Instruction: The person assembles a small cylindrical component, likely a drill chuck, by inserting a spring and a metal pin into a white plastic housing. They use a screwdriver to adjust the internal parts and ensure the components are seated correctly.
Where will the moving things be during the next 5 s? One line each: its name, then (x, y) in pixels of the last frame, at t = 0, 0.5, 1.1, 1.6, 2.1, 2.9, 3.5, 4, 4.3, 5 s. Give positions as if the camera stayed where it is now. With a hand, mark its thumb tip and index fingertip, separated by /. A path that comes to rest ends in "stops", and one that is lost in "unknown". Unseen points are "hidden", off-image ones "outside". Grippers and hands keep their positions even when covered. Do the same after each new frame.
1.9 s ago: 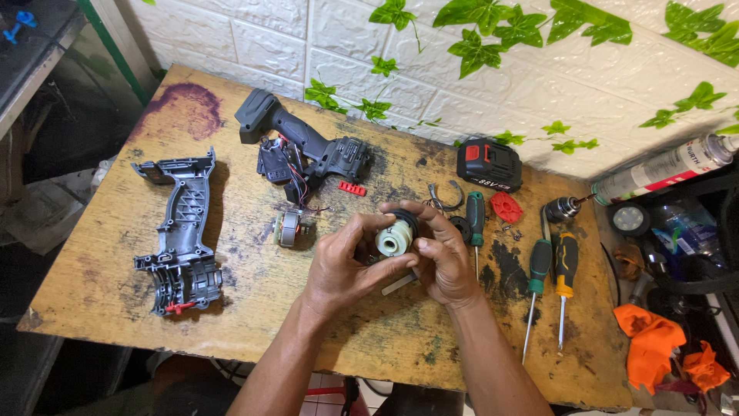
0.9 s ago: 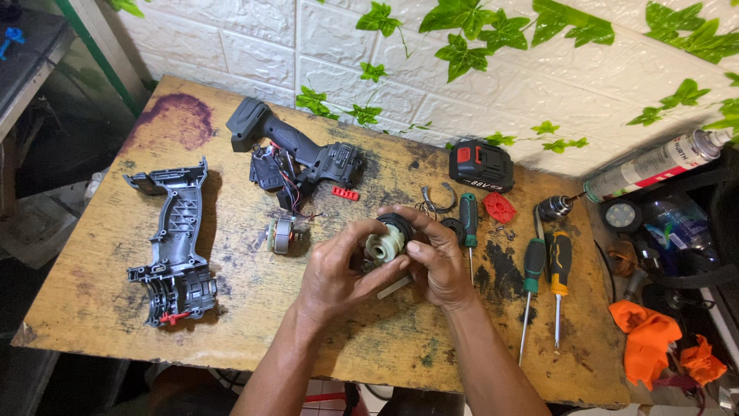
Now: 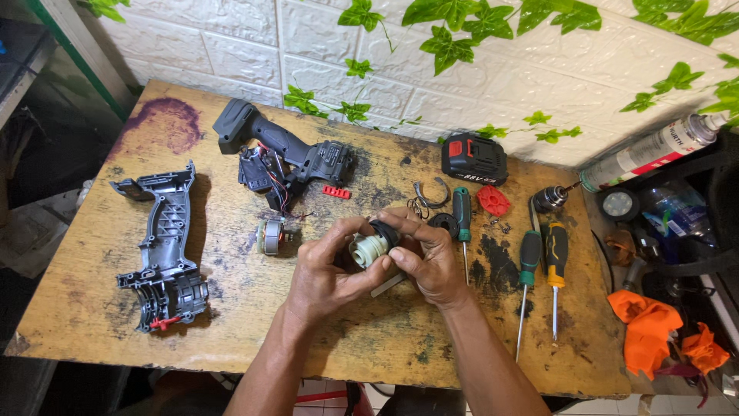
white plastic drill gearbox housing with black collar: (374, 245) (372, 248) (376, 231) (380, 228) (375, 230) (371, 232) (369, 228) (363, 229) (364, 230) (369, 231)
left hand: (391, 260)/(374, 235) (386, 264)/(374, 238) (381, 252)/(372, 212) (389, 249)/(375, 209) (390, 246)/(371, 208) (384, 248)/(366, 212) (376, 241)/(366, 203) (364, 236)/(357, 215) (370, 239)/(360, 217) (380, 247)/(356, 218)
right hand: (391, 252)/(380, 215) (392, 255)/(386, 217) (394, 231)/(390, 203) (401, 233)/(399, 217) (401, 234)/(394, 208) (392, 237)/(387, 207) (387, 232)/(385, 201) (379, 241)/(374, 209) (379, 242)/(375, 210) (390, 235)/(381, 206)

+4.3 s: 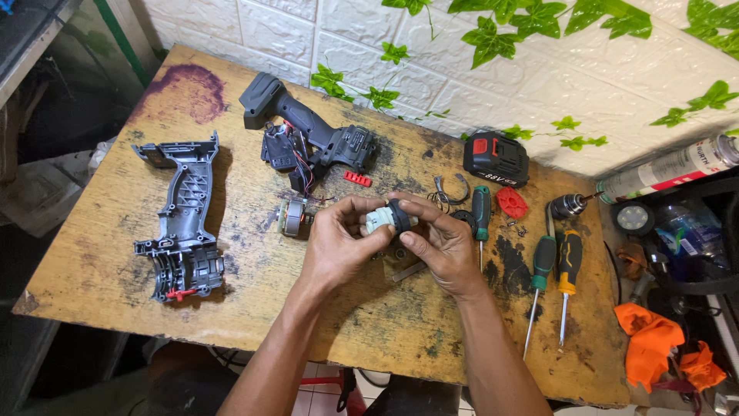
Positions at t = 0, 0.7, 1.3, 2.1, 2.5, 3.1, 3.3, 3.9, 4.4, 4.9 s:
white plastic drill gearbox housing with black collar: (388, 220) (395, 221) (396, 220) (390, 216) (387, 218) (385, 220) (383, 221) (394, 219) (399, 223) (341, 219)
left hand: (393, 230)/(383, 207) (407, 239)/(383, 207) (409, 241)/(383, 207) (398, 227)/(382, 199) (391, 230)/(381, 202) (389, 231)/(381, 208) (386, 233)/(378, 210) (401, 229)/(393, 204) (394, 219)/(398, 197) (319, 180)/(350, 200)
right hand: (403, 233)/(402, 201) (415, 227)/(408, 198) (418, 222)/(410, 192) (404, 231)/(407, 196) (399, 234)/(401, 199) (400, 237)/(400, 205) (396, 240)/(397, 207) (404, 236)/(407, 205) (397, 240)/(402, 207) (373, 255)/(402, 196)

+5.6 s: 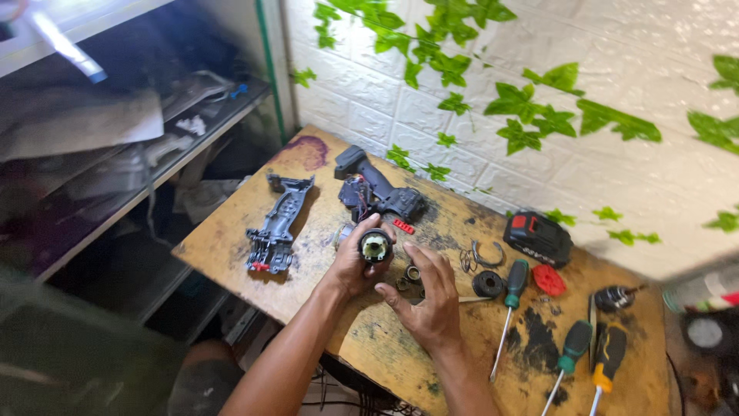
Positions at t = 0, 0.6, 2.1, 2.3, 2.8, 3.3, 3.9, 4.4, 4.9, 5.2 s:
white plastic drill gearbox housing with black collar: (374, 246) (381, 247) (386, 261) (381, 263) (385, 264) (386, 267) stops
left hand: (377, 214)/(393, 241) (381, 216)/(398, 240) (383, 271)/(389, 241) (376, 281)/(389, 244) (385, 240)/(394, 241) (388, 244)/(392, 250) (393, 264)/(401, 251) (397, 271)/(400, 249) (392, 257)/(401, 250) (392, 261)/(399, 255)
right hand: (380, 285)/(407, 246) (384, 281)/(414, 243) (363, 266)/(394, 236) (359, 265)/(389, 233) (370, 269)/(397, 238) stops

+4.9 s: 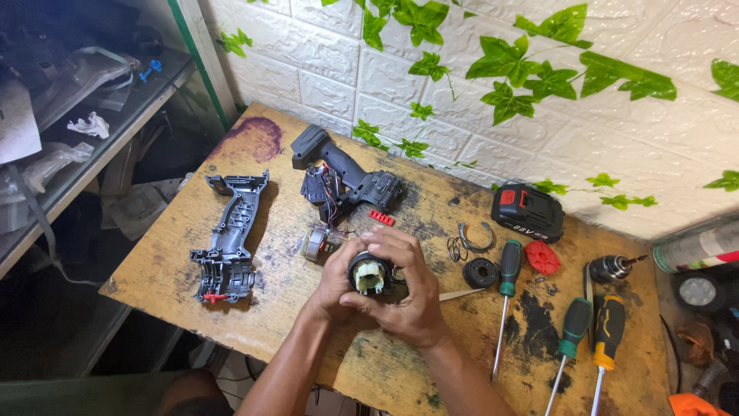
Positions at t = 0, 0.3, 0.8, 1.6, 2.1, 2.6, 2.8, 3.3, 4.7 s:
white plastic drill gearbox housing with black collar: (367, 274) (369, 277) (369, 278) (372, 282) (372, 275) (373, 271) (374, 270) (380, 266) (396, 245)
left hand: (371, 257)/(379, 246) (371, 260)/(378, 250) (366, 245)/(382, 247) (382, 271)/(382, 252) (371, 236)/(386, 234) (370, 235)/(383, 231) (369, 234)/(383, 232) (371, 229)/(386, 234) (391, 252)/(392, 225)
right hand: (344, 301)/(370, 248) (350, 299)/(369, 254) (352, 305)/(372, 256) (349, 306)/(379, 265) (347, 305)/(382, 248) (351, 293)/(378, 249) (351, 290)/(375, 248) (358, 284)/(378, 239) (395, 268)/(399, 224)

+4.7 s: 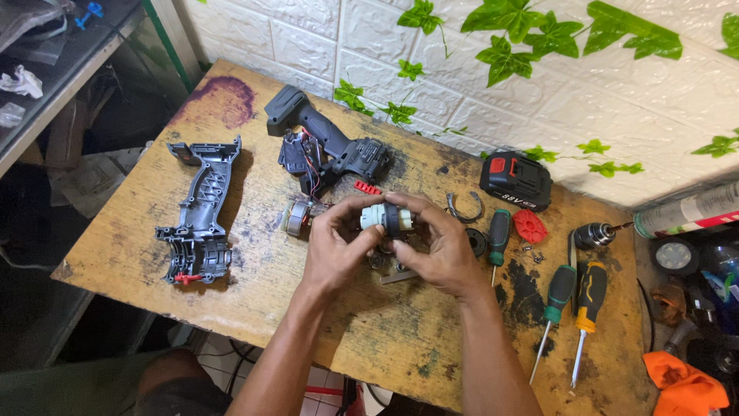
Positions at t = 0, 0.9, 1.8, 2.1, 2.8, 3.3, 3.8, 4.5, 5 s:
white plastic drill gearbox housing with black collar: (386, 218) (383, 222) (391, 216) (391, 218) (388, 219) (387, 222) (389, 228) (400, 224) (399, 226)
left hand: (380, 226)/(381, 196) (384, 227)/(381, 203) (394, 226)/(386, 200) (392, 226)/(384, 203) (389, 226)/(384, 201) (387, 230)/(382, 205) (392, 233)/(388, 206) (406, 253)/(392, 198) (406, 245)/(393, 202)
right hand: (385, 242)/(389, 196) (389, 246)/(388, 202) (397, 235)/(396, 193) (398, 237)/(396, 194) (397, 236)/(396, 192) (396, 240)/(394, 197) (392, 248)/(392, 206) (410, 241)/(413, 198) (410, 241)/(409, 200)

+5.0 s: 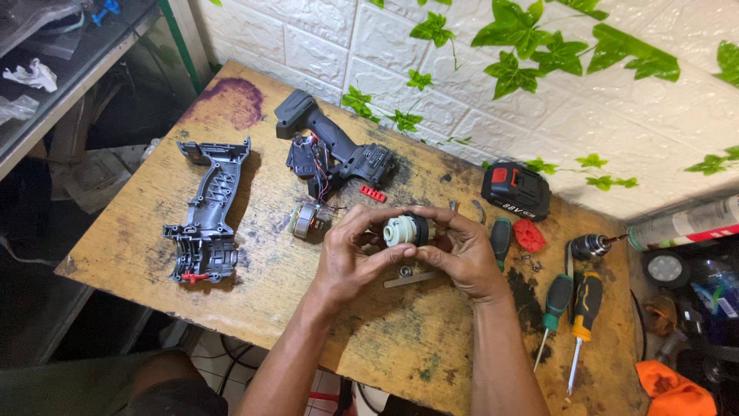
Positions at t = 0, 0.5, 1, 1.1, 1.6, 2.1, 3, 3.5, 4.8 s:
white plastic drill gearbox housing with black collar: (406, 231) (401, 231) (380, 243) (382, 242) (398, 218) (394, 223) stops
left hand: (414, 249)/(402, 207) (380, 212)/(396, 198) (369, 216)/(390, 218) (371, 217)/(395, 219) (390, 228)/(387, 189) (397, 236)/(387, 200) (400, 242)/(390, 203) (400, 242)/(386, 202) (397, 239)/(384, 203)
right hand: (416, 246)/(416, 206) (378, 254)/(407, 198) (363, 259)/(390, 216) (363, 257)/(389, 214) (398, 245)/(409, 199) (403, 242)/(413, 201) (398, 246)/(414, 209) (398, 247)/(417, 211) (400, 244)/(409, 205)

